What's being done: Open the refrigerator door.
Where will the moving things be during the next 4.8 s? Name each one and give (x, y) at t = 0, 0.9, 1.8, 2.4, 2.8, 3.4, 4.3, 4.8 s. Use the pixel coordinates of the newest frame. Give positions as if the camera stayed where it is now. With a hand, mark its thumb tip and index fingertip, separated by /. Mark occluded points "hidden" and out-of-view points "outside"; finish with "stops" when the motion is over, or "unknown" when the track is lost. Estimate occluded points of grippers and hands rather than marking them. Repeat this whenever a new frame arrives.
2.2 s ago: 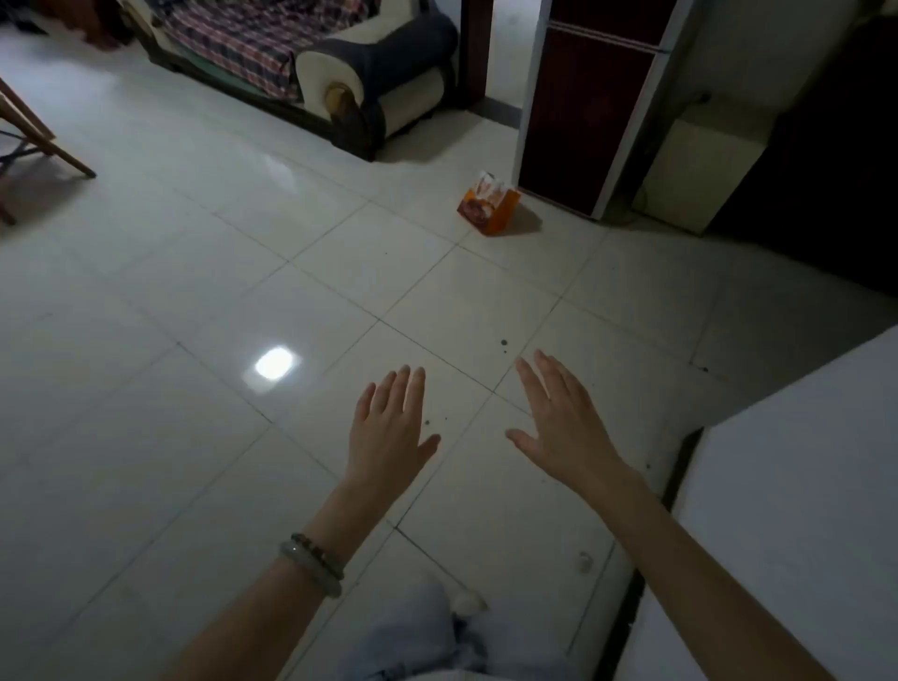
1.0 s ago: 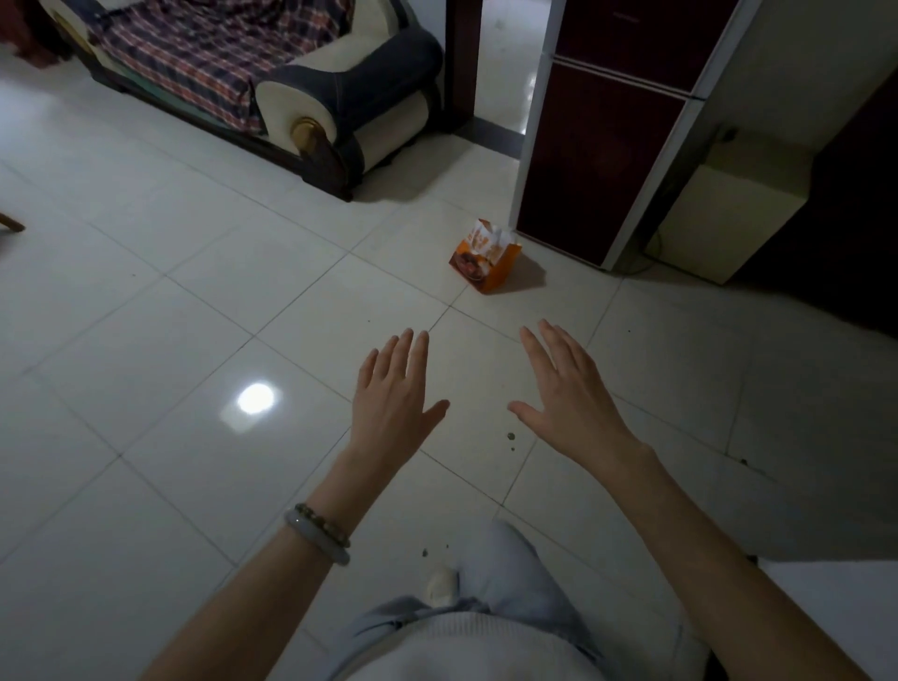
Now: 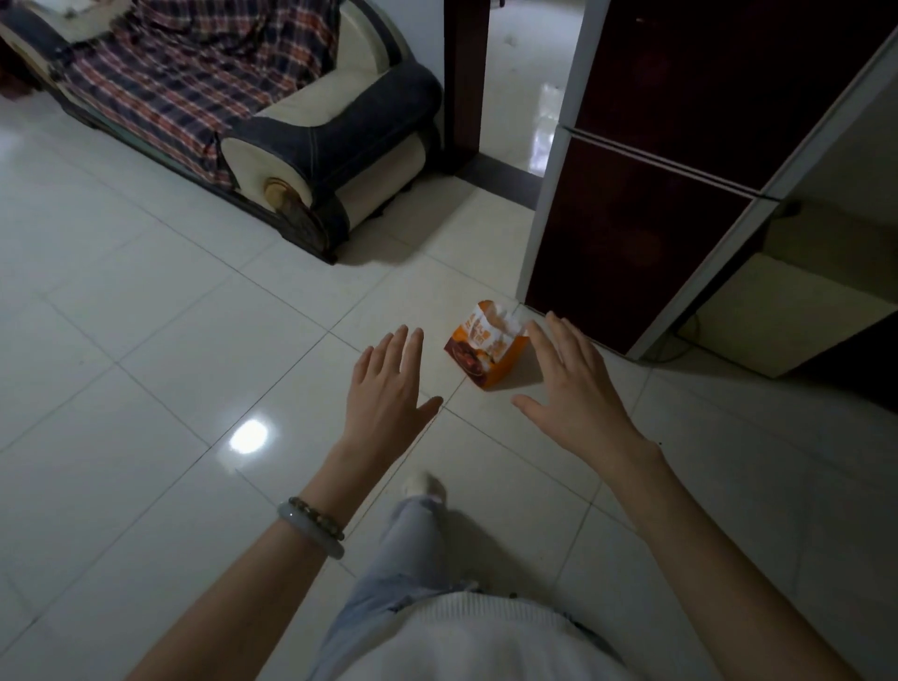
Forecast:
dark red upper refrigerator door: (716, 81) (716, 81) (716, 81) outside outside outside outside outside
left hand: (444, 395)/(415, 323) (469, 164)/(465, 114) (565, 48)/outside outside outside (589, 36)/outside (738, 162)/(815, 84) (758, 163)/(819, 119)
right hand: (508, 392)/(532, 312) (493, 159)/(524, 119) (594, 44)/outside outside outside outside (772, 68)/outside (879, 68)/outside

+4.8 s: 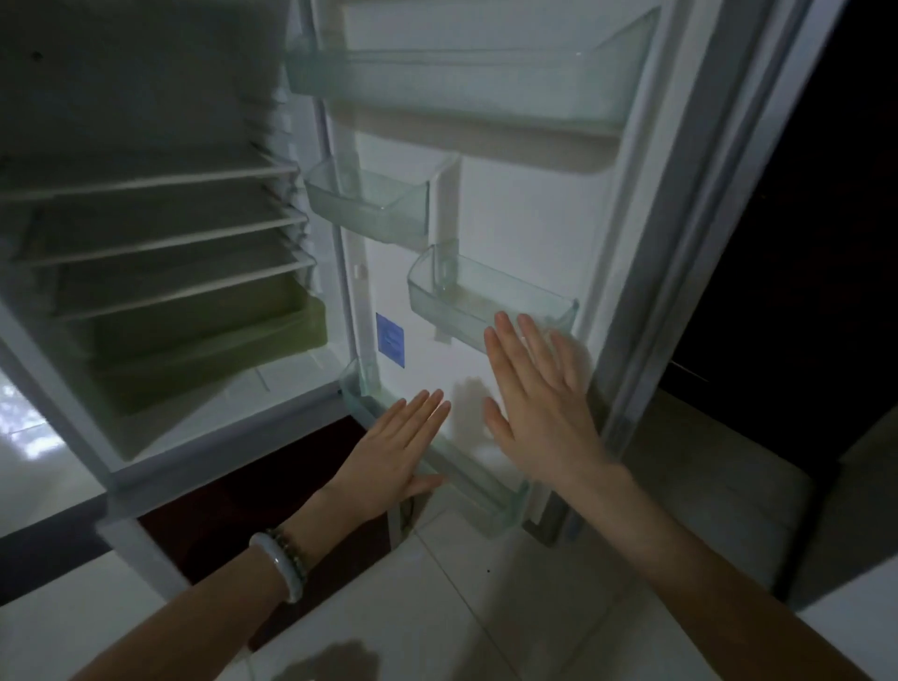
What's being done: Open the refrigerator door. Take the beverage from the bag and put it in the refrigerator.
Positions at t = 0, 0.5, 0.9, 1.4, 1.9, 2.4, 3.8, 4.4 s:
dark red upper refrigerator door: (470, 232) (494, 231) (504, 218) (509, 215) stops
left hand: (447, 475)/(441, 406) (470, 449)/(465, 415) (483, 424)/(468, 411) (476, 442)/(473, 399) (478, 452)/(473, 400) (398, 518)/(354, 481) outside outside
right hand: (489, 392)/(495, 327) (569, 345)/(576, 287) (603, 320)/(599, 261) (602, 303)/(601, 243) (558, 346)/(553, 294) (428, 481)/(399, 429) outside outside

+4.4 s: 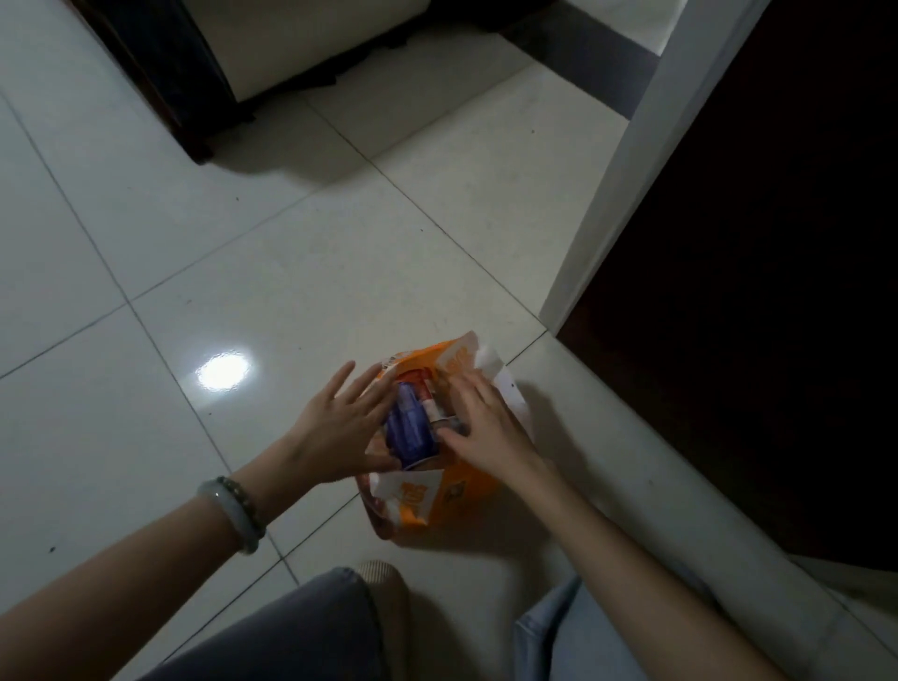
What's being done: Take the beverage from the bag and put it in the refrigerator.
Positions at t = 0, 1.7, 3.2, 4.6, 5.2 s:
blue beverage can: (410, 424) (611, 373) hidden hidden hidden
left hand: (412, 462)/(410, 373) (466, 423)/(502, 383) unknown
right hand: (439, 424)/(450, 371) (558, 409)/(604, 349) unknown

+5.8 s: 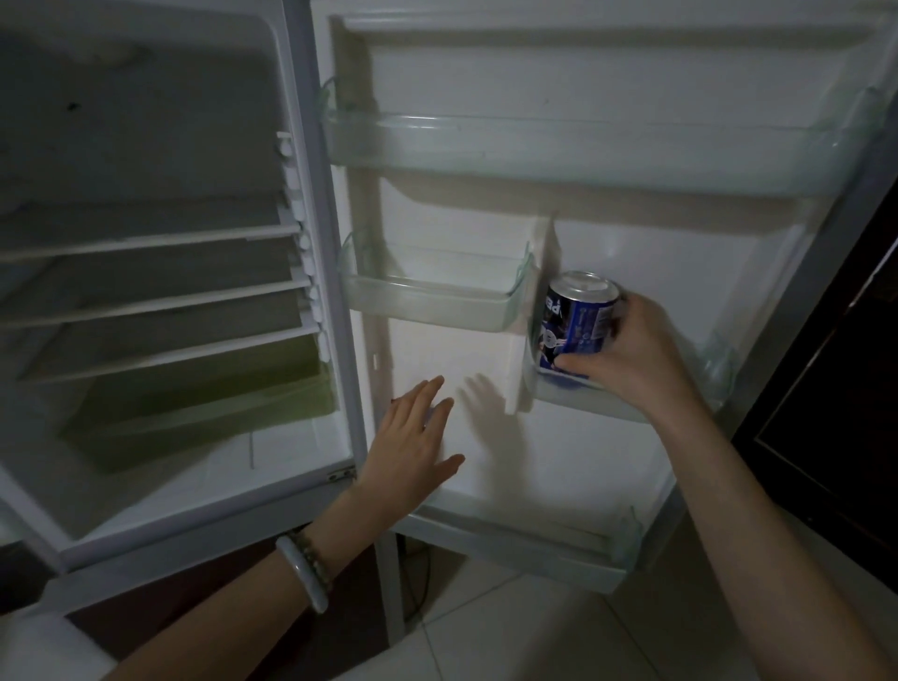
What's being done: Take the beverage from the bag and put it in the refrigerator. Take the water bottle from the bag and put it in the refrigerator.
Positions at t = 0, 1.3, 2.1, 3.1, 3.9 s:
left hand: (456, 467)/(443, 409) outside outside outside outside
right hand: (544, 367)/(593, 307) outside outside outside outside

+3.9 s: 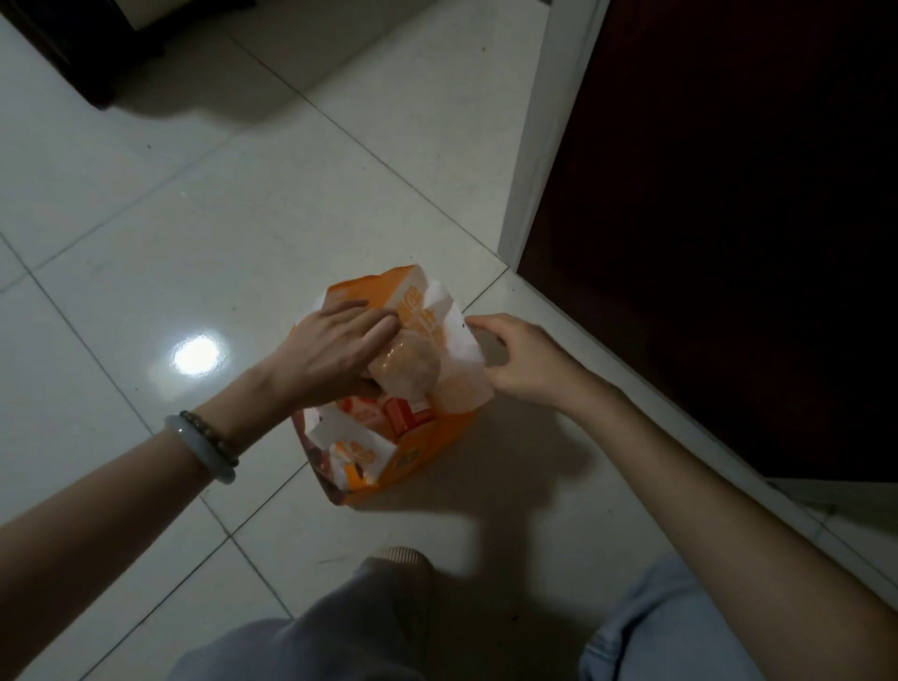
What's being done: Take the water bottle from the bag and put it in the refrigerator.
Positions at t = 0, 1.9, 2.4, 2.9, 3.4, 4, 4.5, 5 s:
orange and white bag: (393, 386) (356, 420) stops
red-capped water bottle with blue picture label: (404, 411) hidden (417, 366) outside hidden hidden hidden hidden
green-capped water bottle: (403, 362) (549, 333) (550, 333) outside hidden hidden hidden hidden
right hand: (483, 367)/(464, 315) (523, 364)/(567, 273) (521, 359)/(563, 282) unknown

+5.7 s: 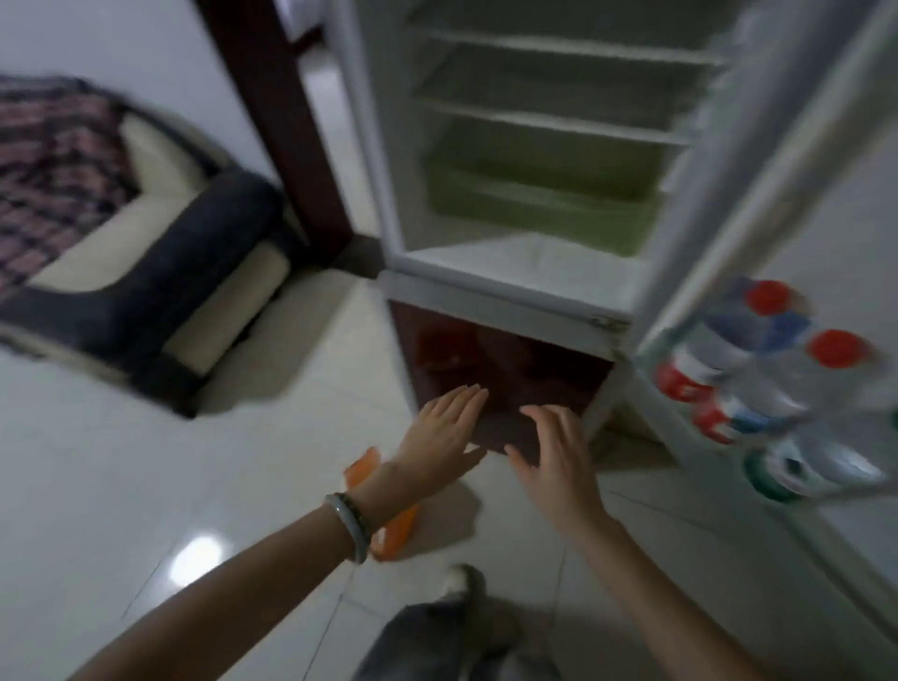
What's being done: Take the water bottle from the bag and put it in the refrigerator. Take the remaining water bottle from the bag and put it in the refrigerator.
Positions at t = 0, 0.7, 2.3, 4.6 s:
red-capped water bottle with red label: hidden hidden (352, 507) (373, 465)
left hand: (488, 447)/(482, 388) (331, 493)/(316, 467) (370, 523)/(374, 509) (355, 543)/(376, 522)
right hand: (508, 449)/(522, 411) (391, 450)/(390, 435) (377, 510)/(356, 490) (371, 485)/(364, 458)

